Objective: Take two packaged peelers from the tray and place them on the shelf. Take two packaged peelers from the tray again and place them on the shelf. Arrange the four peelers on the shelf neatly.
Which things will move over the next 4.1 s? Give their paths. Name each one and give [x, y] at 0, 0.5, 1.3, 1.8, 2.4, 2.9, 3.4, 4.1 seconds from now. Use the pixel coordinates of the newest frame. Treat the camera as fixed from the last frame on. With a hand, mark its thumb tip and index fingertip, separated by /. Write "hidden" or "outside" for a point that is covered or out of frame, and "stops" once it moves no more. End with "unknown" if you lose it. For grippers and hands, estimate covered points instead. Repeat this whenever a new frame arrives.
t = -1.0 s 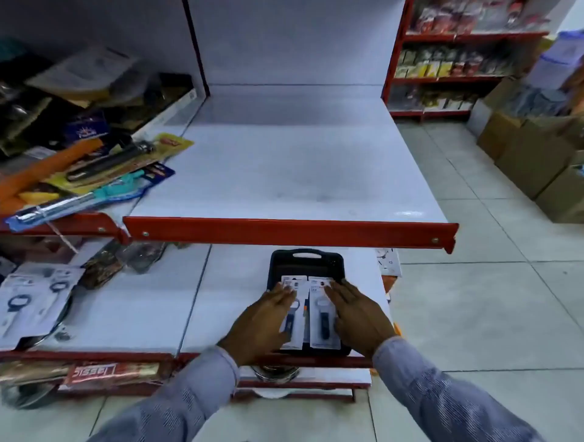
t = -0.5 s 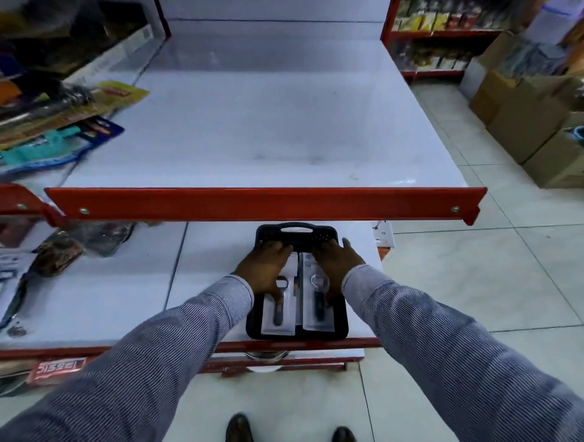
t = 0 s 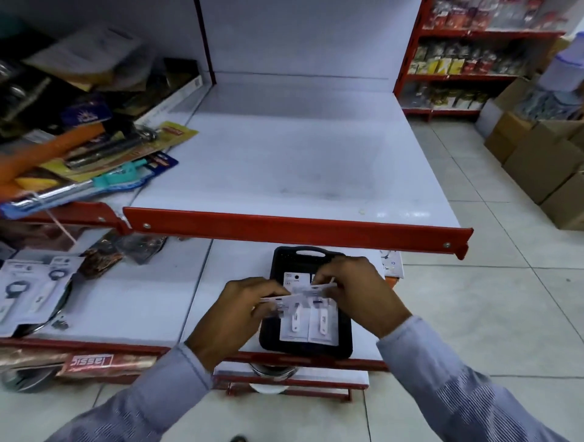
packaged dark-handled peeler: [281, 300] [235, 167] [259, 179] stops
packaged dark-handled peeler: [315, 290] [329, 151] [314, 183] stops
packaged white-handled peeler: [295, 316] [295, 316] [295, 316] [295, 316] [296, 308] [283, 287] [314, 153] [351, 178]
packaged white-handled peeler: [323, 318] [323, 318] [323, 318] [323, 318] [325, 310] [328, 284] [420, 143] [404, 176]
left hand: [275, 304]/[289, 295] [225, 112]/[219, 80] [281, 178]/[265, 111] [293, 320]/[301, 288] [292, 321]/[300, 269] [278, 291]/[290, 283] [304, 101]/[302, 80] [355, 172]/[355, 143]
right hand: [327, 289]/[313, 284] [353, 84]/[351, 59] [316, 179]/[329, 107] [342, 316]/[325, 286] [326, 288]/[328, 269] [330, 286]/[320, 278] [420, 82]/[410, 64] [387, 174]/[392, 156]

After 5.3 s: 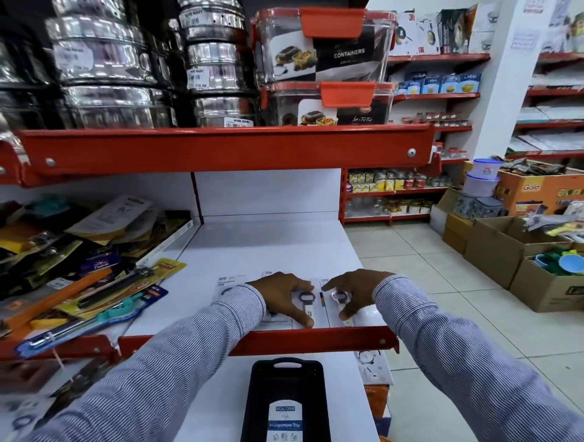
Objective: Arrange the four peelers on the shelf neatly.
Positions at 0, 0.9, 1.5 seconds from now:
packaged dark-handled peeler: [228, 290] [228, 290] [235, 306]
left hand: [311, 321]/[311, 284] [277, 317]/[278, 285] [243, 315]/[242, 284]
right hand: [340, 318]/[324, 287] [341, 319]/[317, 295] [342, 320]/[318, 298]

